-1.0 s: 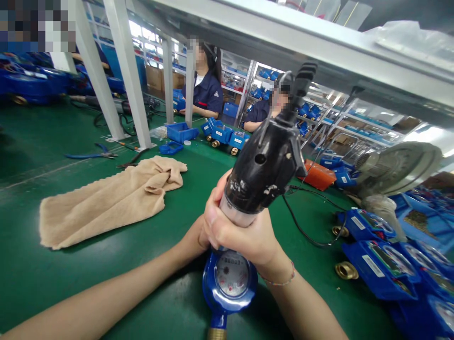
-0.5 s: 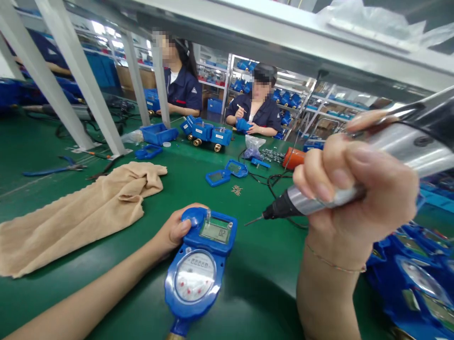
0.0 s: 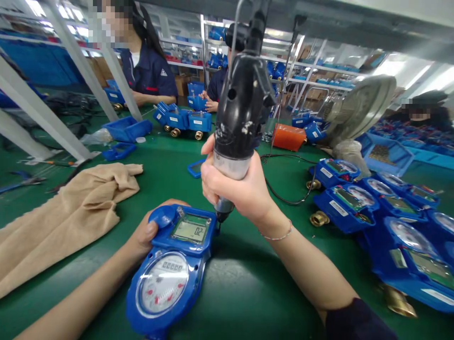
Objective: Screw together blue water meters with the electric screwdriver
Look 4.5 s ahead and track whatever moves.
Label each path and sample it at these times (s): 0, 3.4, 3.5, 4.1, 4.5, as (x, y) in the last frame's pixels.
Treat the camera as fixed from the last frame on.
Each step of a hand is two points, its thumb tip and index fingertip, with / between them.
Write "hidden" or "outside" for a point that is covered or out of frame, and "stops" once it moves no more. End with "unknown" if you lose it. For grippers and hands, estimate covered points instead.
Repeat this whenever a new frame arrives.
black and silver electric screwdriver: hidden (147, 149) (200, 149) (246, 184) (265, 205)
blue water meter with brass fittings: (174, 264) (181, 251) (178, 254) (176, 244) (175, 251)
blue meter cover with clear window: (184, 228) (189, 231) (188, 230) (187, 212) (186, 213)
left hand: (154, 223)/(184, 208) (177, 249)/(186, 214) (174, 246)/(186, 213) (165, 221)/(181, 204) (181, 233)/(187, 188)
right hand: (189, 174)/(212, 154) (99, 118)/(126, 116) (165, 85)/(179, 76) (246, 193)/(251, 184) (250, 201)/(257, 195)

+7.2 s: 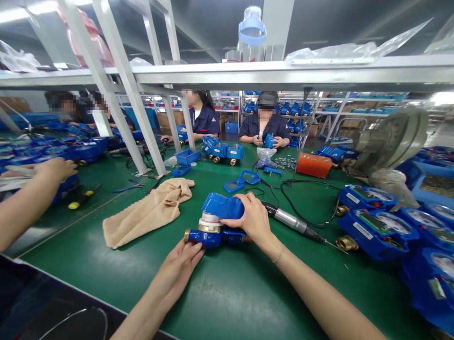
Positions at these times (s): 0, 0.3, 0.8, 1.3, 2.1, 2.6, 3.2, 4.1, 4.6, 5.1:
black and silver electric screwdriver: (289, 220) (289, 220) (289, 220) (289, 220) (295, 193) (255, 158) (245, 178) (258, 175) (286, 166) (267, 173)
blue water meter with brass fittings: (219, 222) (229, 215) (223, 215) (227, 236) (225, 235) (225, 234) (229, 235) stops
left hand: (201, 242)/(199, 230) (222, 223)/(210, 208) (228, 206)/(217, 187) (236, 216)/(228, 206) (230, 202)/(235, 200) (229, 201)/(238, 199) (233, 201)/(240, 201) (236, 204)/(242, 201) (233, 204)/(240, 200) (232, 203)/(239, 201)
right hand: (223, 217)/(235, 198) (237, 208)/(248, 197) (236, 205)/(241, 204) (240, 214)/(248, 228) (283, 185)/(283, 184) (253, 145)/(253, 151) (235, 173)/(235, 173) (248, 173)/(253, 178) (273, 160)/(274, 161) (254, 176)/(255, 177)

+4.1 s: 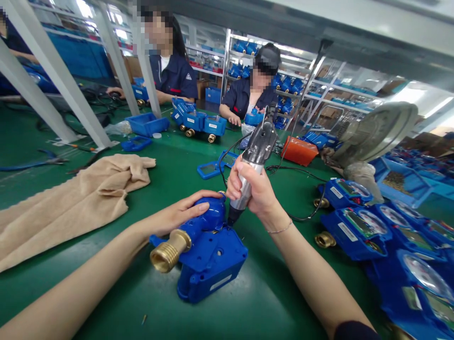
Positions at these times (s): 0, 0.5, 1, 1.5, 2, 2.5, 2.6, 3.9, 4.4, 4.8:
black and silver electric screwdriver: (250, 170) (325, 174) (274, 180) (281, 206) (281, 212) (280, 210) (282, 211) (335, 184) (245, 215) (249, 229)
blue water meter with brass fittings: (204, 250) (199, 252) (200, 252) (203, 247) (204, 248) (203, 251) (204, 251) (198, 266) (173, 292) (178, 282)
left hand: (210, 204)/(219, 196) (206, 205)/(218, 196) (205, 204)/(216, 196) (210, 209)/(222, 202) (212, 212)/(224, 205) (212, 213)/(224, 206) (212, 212)/(224, 206) (199, 216)/(210, 204) (156, 253)/(178, 234) (175, 233)/(187, 224)
right hand: (234, 164)/(239, 171) (302, 156)/(297, 155) (249, 181)/(247, 178) (263, 191)/(258, 193) (264, 201)/(255, 201) (263, 197)/(256, 199) (264, 200)/(258, 203) (334, 143)/(317, 153) (234, 216)/(239, 206) (184, 327)/(208, 236)

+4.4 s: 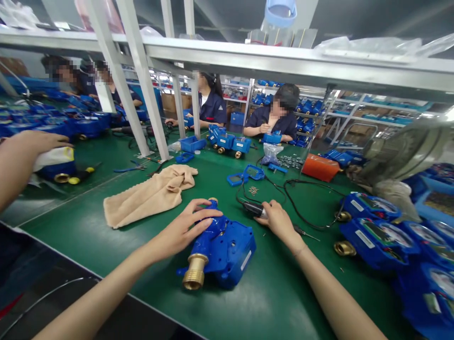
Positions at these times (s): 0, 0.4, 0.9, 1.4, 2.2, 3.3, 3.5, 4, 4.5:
black and silver electric screwdriver: (267, 214) (270, 220) (270, 220) (270, 220) (310, 148) (200, 194) (202, 187) (208, 179) (202, 188)
blue water meter with brass fittings: (220, 247) (222, 244) (230, 238) (222, 237) (230, 237) (220, 231) (220, 230) (227, 225) (225, 235)
left hand: (212, 220)/(221, 214) (222, 211)/(226, 211) (230, 234)/(230, 221) (238, 222)/(229, 213) (217, 248)/(226, 210) (215, 248)/(223, 228) (214, 243)/(224, 222) (217, 230)/(222, 218) (212, 247)/(219, 230)
right hand: (258, 215)/(261, 207) (224, 277)/(241, 217) (234, 264)/(257, 204) (247, 244)/(252, 218) (290, 141)/(301, 132) (191, 212)/(196, 201) (191, 208)/(196, 198) (192, 197)/(197, 191) (188, 214)/(195, 203)

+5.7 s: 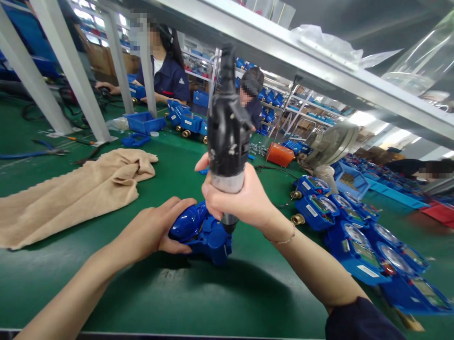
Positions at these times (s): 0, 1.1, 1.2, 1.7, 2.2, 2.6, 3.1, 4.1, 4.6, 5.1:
black and silver electric screwdriver: (228, 156) (244, 178) (230, 181) (227, 186) (218, 172) (220, 170) (289, 150) (256, 198) stops
blue water meter with brass fittings: (202, 234) (204, 231) (203, 231) (203, 233) (203, 236) (204, 236) (204, 228) (172, 203) stops
blue meter cover with clear window: hidden hidden hidden hidden hidden hidden hidden (185, 190) (193, 195) (191, 196)
left hand: (192, 244)/(196, 206) (192, 243)/(198, 206) (193, 244)/(198, 206) (190, 253)/(201, 208) (193, 246)/(198, 207) (193, 247)/(199, 206) (203, 240)/(215, 215) (173, 188)/(173, 185) (191, 211)/(205, 174) (186, 211)/(201, 182)
right hand: (204, 198)/(200, 172) (206, 209)/(213, 185) (203, 208)/(204, 186) (204, 212)/(206, 198) (203, 214)/(203, 198) (202, 210)/(204, 195) (263, 151)/(264, 142) (202, 215)/(203, 172) (186, 223)/(195, 174) (180, 227)/(191, 182)

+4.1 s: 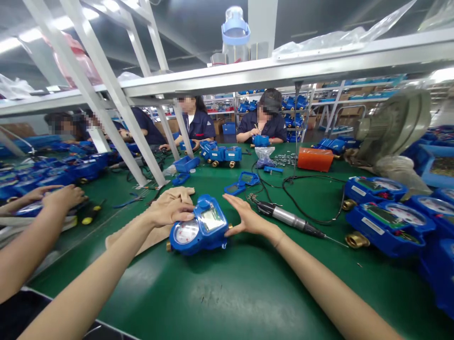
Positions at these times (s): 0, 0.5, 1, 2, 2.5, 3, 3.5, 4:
left hand: (198, 216)/(201, 213) (214, 236)/(225, 199) (210, 237)/(223, 207) (208, 238)/(222, 213) (206, 235)/(222, 213) (206, 235)/(224, 215) (204, 236)/(225, 215) (202, 239)/(224, 215)
right hand: (228, 240)/(224, 198) (212, 248)/(217, 200) (208, 252)/(215, 208) stops

